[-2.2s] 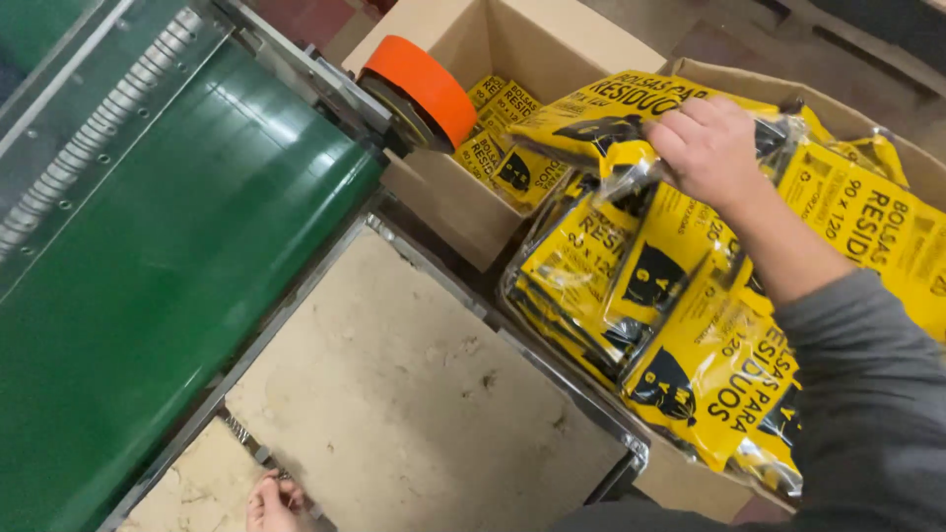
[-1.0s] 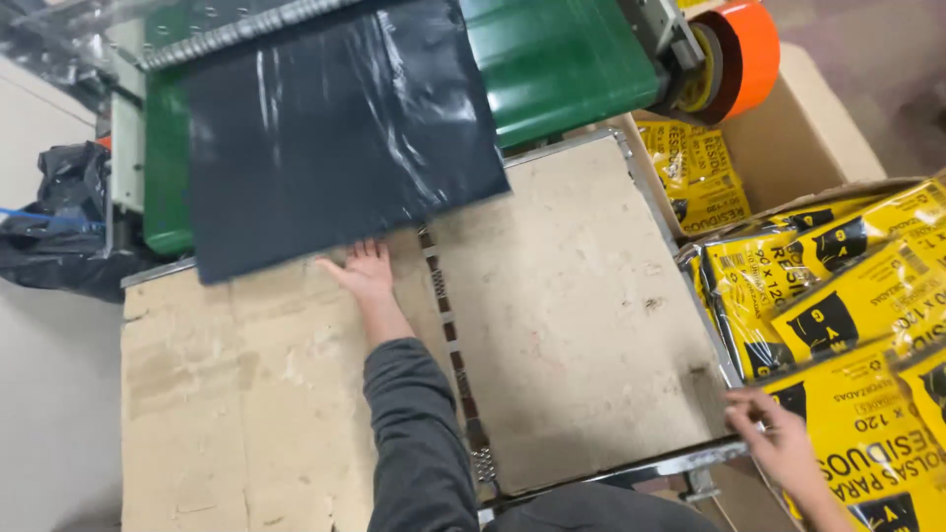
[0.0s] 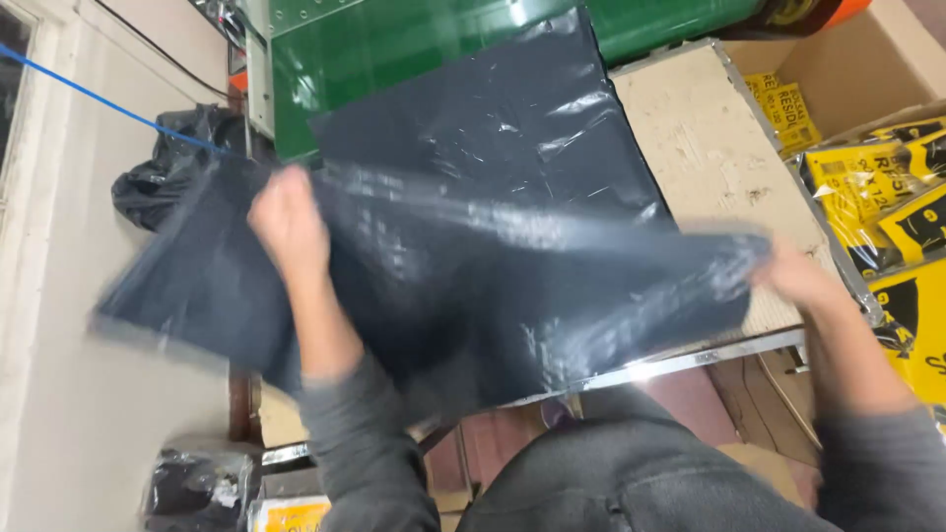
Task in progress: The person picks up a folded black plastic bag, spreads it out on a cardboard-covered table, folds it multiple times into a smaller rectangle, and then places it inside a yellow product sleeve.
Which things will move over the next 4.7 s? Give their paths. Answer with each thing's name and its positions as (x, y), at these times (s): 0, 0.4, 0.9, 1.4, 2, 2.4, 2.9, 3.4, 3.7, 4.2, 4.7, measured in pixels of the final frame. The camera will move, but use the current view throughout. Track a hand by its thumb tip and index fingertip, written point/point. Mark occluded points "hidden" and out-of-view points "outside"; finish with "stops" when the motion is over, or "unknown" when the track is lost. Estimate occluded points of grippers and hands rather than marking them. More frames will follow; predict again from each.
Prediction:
black plastic bag: (443, 251) (510, 215) (520, 218) (502, 228) (532, 232) (533, 247) (541, 289) (538, 283) (543, 288) stops
left hand: (294, 173)/(302, 195) (372, 340)/(352, 355) (401, 361)/(378, 365) (496, 248)/(461, 219) (483, 183)/(466, 146) (474, 133)/(475, 135) (325, 216)/(381, 211) (365, 216)/(359, 205) (350, 302)/(344, 293) (498, 274)/(477, 252) (436, 364)/(400, 325)
right hand: (740, 276)/(720, 240) (695, 231)/(698, 236) (723, 300)/(738, 284) (666, 197)/(688, 158) (589, 143)/(581, 107) (615, 63)/(637, 53) (668, 148)/(665, 143) (632, 107)/(625, 95) (718, 163)/(720, 151) (582, 260)/(575, 234) (687, 233)/(720, 197)

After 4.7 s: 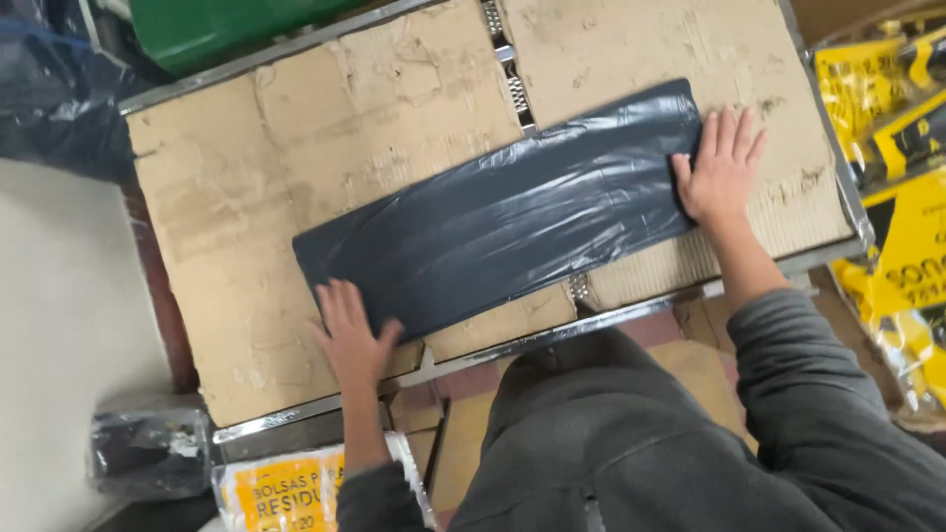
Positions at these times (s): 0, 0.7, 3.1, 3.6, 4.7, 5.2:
black plastic bag: (506, 214) (595, 211) (632, 178) (641, 223) (514, 232) (467, 303)
yellow product sleeve: (303, 492) (303, 492) (224, 434) (357, 224) (317, 243) (307, 204)
left hand: (401, 320)/(354, 282) (503, 202)/(521, 236) (276, 438)/(261, 429) (457, 239)/(456, 238) (406, 323)/(387, 319) (366, 328)/(340, 309)
right hand: (665, 159)/(701, 115) (589, 288)/(580, 289) (726, 158)/(744, 109) (721, 192)/(706, 171) (583, 210)/(586, 201) (458, 203)/(457, 193)

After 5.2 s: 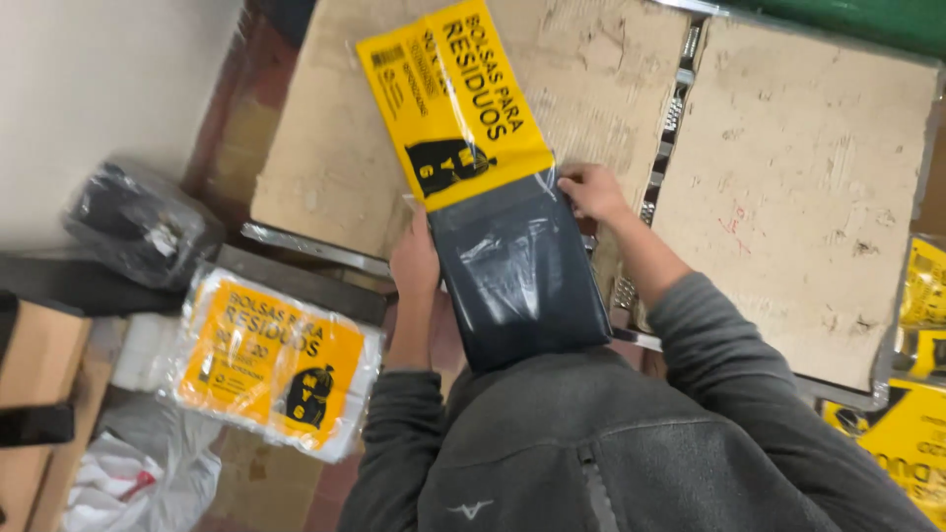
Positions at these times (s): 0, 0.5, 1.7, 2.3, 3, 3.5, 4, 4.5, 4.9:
yellow product sleeve: (451, 100) (473, 150) outside (878, 157) stops
black plastic bag: hidden hidden hidden outside (602, 51) (541, 112) (595, 85) (614, 137) (591, 160)
left hand: (423, 233)/(414, 203) (420, 291)/(433, 262) (731, 85)/(729, 88) (632, 5)/(636, 17) (498, 135)/(510, 123) outside (393, 177)/(375, 179) (403, 195)/(387, 202) (394, 194)/(384, 194)
right hand: (565, 181)/(566, 174) (569, 248)/(573, 245) outside outside (801, 172)/(841, 139) (831, 257)/(819, 245) (776, 248)/(763, 256) (764, 325)/(770, 332) (765, 276)/(773, 288)

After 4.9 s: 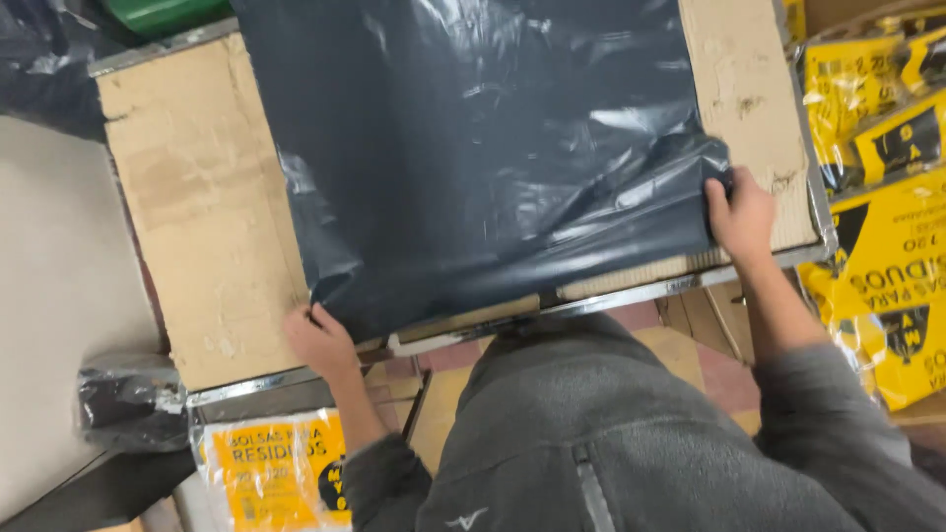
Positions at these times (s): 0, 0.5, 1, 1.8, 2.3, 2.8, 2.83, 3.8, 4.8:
black plastic bag: (488, 148) (481, 130) (492, 124) (507, 140) (516, 166) (512, 147) (512, 139) (538, 158) (619, 140)
left hand: (320, 302)/(311, 307) (500, 293)/(473, 251) (468, 121)/(445, 63) (269, 51)/(330, 54) (289, 113)/(282, 108) (280, 83)/(270, 69) (276, 101)/(265, 90) (430, 211)/(375, 176) (518, 171)/(509, 181)
right hand: (708, 180)/(724, 183) (567, 301)/(556, 253) (566, 87)/(565, 31) outside outside unknown

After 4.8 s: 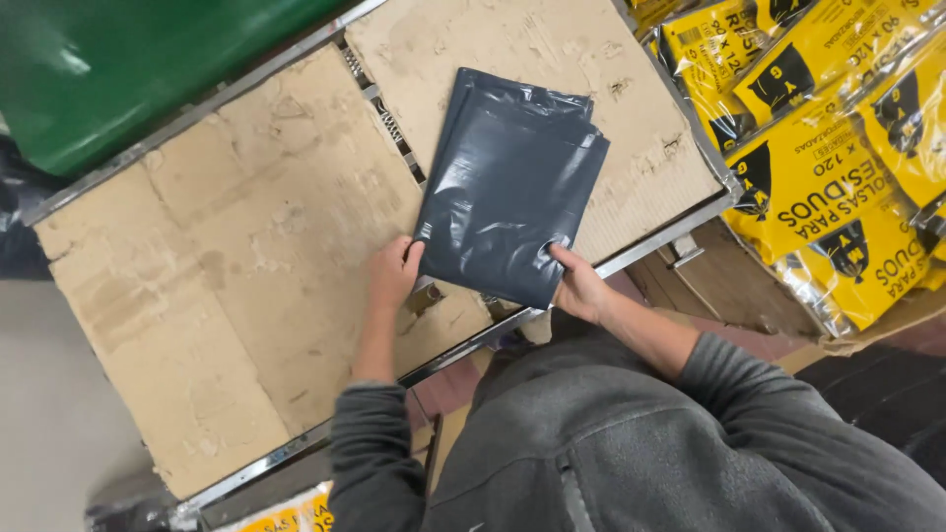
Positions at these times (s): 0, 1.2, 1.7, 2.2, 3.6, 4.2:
black plastic bag: (510, 189) hidden hidden (515, 177) (420, 302) (389, 343)
yellow product sleeve: (288, 519) outside outside (176, 523) (250, 299) (242, 222)
left hand: (417, 242)/(414, 250) (333, 529)/(330, 527) outside outside/(182, 528) (301, 369)/(293, 377) (260, 363)/(248, 366)

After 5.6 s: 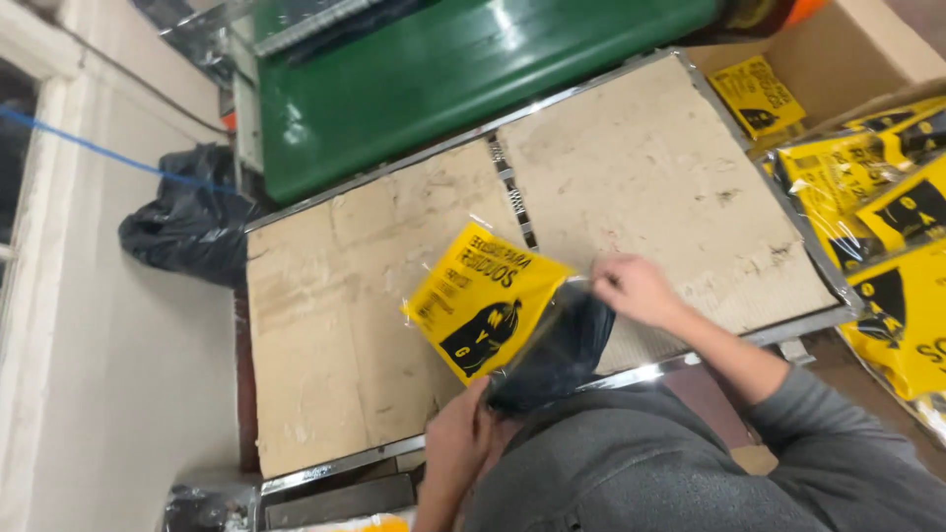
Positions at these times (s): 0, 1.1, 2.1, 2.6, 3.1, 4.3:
yellow product sleeve: (485, 300) outside (738, 95) (738, 95) (738, 95) hidden
black plastic bag: hidden (457, 85) (451, 157) (453, 187) (510, 275) (510, 234)
left hand: (492, 409)/(485, 380) (489, 220)/(500, 230) (474, 292)/(487, 290) (412, 313)/(439, 289) unknown
right hand: (602, 277)/(601, 280) outside (581, 143)/(580, 130) (593, 206)/(578, 208) (816, 323)/(818, 337) (746, 276)/(764, 283)

